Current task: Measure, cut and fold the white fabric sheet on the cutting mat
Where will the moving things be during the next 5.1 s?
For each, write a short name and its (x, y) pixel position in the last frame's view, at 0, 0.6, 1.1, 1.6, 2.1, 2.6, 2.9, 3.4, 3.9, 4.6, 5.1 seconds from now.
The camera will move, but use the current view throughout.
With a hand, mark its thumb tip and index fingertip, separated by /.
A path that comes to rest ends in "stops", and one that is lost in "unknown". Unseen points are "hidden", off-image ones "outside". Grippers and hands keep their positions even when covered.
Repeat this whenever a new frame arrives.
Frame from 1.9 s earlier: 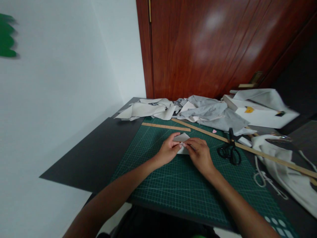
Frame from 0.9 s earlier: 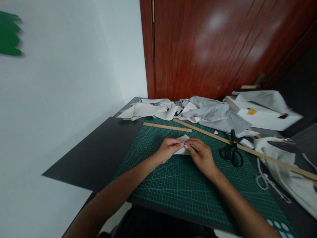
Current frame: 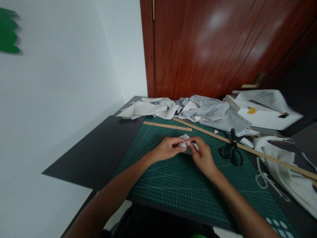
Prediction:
small folded white fabric: (185, 143) (195, 146) (185, 156) (187, 152) (185, 149) (175, 145) (177, 145) (181, 144) (194, 148) (191, 167) (194, 176)
left hand: (186, 149)/(188, 145) (179, 135)/(181, 137) (173, 142)/(170, 134) (193, 183)/(198, 160) (179, 164)/(183, 148) (185, 158)/(185, 144) (186, 174)/(187, 146) (187, 164)/(190, 141) (181, 139)/(185, 144) (183, 148)/(177, 153) (176, 158)/(178, 153)
right hand: (189, 143)/(187, 145) (223, 132)/(221, 133) (196, 141)/(196, 143) (198, 140)/(197, 140) (198, 139)/(197, 137) (191, 142)/(191, 144) (192, 142)/(193, 144) (194, 143)/(194, 138) (209, 136)/(210, 137) (188, 144)/(188, 146) (183, 152)/(184, 153)

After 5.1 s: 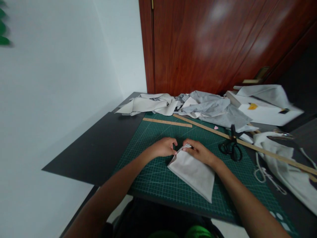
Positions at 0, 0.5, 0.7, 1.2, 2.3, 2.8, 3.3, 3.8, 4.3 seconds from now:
small folded white fabric: (194, 171) (192, 169) (191, 168) (191, 167) (191, 167) (191, 169) (192, 169) (186, 163) (173, 138)
left hand: (175, 154)/(177, 149) (181, 154)/(180, 153) (182, 154)/(177, 153) (177, 153)/(177, 149) (185, 149)/(181, 148) (184, 151)/(183, 150) (186, 152)/(184, 151) (180, 147)/(178, 147) (167, 131)/(165, 134)
right hand: (182, 148)/(183, 149) (183, 148)/(184, 148) (184, 147)/(184, 148) (184, 145)/(185, 145) (185, 143)/(186, 140) (187, 147)/(183, 148) (186, 147)/(186, 147) (183, 143)/(185, 133) (178, 152)/(176, 138)

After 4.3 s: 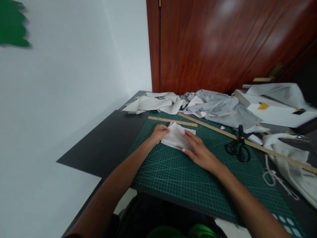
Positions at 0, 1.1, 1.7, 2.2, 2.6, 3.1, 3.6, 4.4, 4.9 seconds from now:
small folded white fabric: (178, 136) (193, 141) (192, 142) (186, 141) (190, 136) (192, 139) (192, 157) (190, 153) (188, 152)
left hand: (172, 130)/(170, 132) (178, 136)/(178, 136) (177, 134)/(175, 129) (172, 136)/(178, 126) (180, 158)/(186, 143) (182, 138)/(178, 143) (186, 142)/(179, 145) (180, 137)/(180, 138) (181, 136)/(181, 138)
right hand: (183, 150)/(181, 137) (171, 171)/(175, 141) (177, 153)/(177, 136) (186, 154)/(173, 146) (195, 146)/(190, 147) (200, 137)/(196, 142) (196, 137)/(195, 144) (198, 138)/(203, 144) (198, 138)/(202, 139)

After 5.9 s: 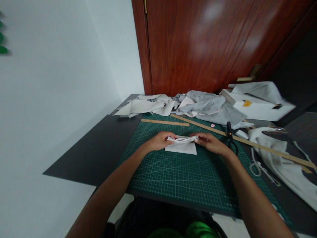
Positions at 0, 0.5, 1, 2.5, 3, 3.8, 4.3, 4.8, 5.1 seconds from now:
small folded white fabric: (182, 144) (182, 145) (182, 146) (179, 148) (179, 148) (181, 148) (182, 147) (186, 151) (187, 152)
left hand: (174, 143)/(176, 141) (171, 152)/(174, 151) (169, 153)/(173, 151) (170, 147)/(166, 149) (191, 174)/(190, 146) (187, 182)/(194, 154) (196, 173)/(196, 157) (189, 178)/(198, 164) (193, 177)/(200, 164)
right hand: (194, 141)/(191, 142) (194, 152)/(192, 152) (193, 154)/(192, 153) (191, 153)/(189, 151) (191, 156)/(190, 152) (187, 135)/(188, 142) (187, 136)/(189, 144) (180, 144)/(173, 138) (182, 140)/(175, 138)

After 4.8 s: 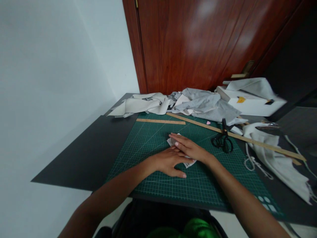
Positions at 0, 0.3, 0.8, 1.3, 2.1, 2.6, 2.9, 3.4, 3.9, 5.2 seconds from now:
small folded white fabric: (182, 151) (183, 151) (184, 146) (173, 145) (140, 132) (107, 126) (103, 131) (106, 132) stops
white hemmed fabric sheet: (274, 155) (274, 155) (274, 155) (274, 155) (274, 155) (274, 155) (274, 155) (279, 159) (280, 141) (172, 146)
left hand: (186, 177)/(194, 162) (190, 176)/(196, 162) (181, 164)/(187, 162) (181, 152)/(173, 155) (154, 134)/(147, 126) (116, 130)/(114, 124) (124, 126)/(119, 119) (142, 126)/(141, 122) (149, 127)/(152, 128) (165, 134)/(162, 131)
right hand: (176, 144)/(169, 138) (178, 139)/(172, 137) (185, 135)/(184, 129) (180, 141)/(176, 138) (173, 145)/(170, 141) (177, 139)/(176, 134) (246, 124)/(253, 122) (248, 130)/(245, 131) (267, 120)/(280, 112) (187, 139)/(184, 133)

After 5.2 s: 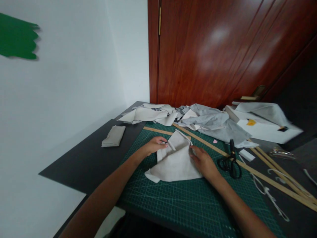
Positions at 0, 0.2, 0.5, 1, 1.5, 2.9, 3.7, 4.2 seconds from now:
white hemmed fabric sheet: (176, 161) (174, 162) (177, 171) (177, 171) (180, 170) (179, 177) stops
left hand: (169, 147)/(167, 142) (161, 136)/(158, 134) (151, 129)/(146, 124) (180, 163)/(175, 146) (175, 161)/(174, 145) unknown
right hand: (192, 155)/(189, 148) (198, 154)/(196, 156) (201, 161)/(207, 167) (174, 169)/(176, 152) (203, 150)/(201, 147) (203, 167)/(197, 166) (200, 163)/(197, 165) (223, 145)/(224, 148)

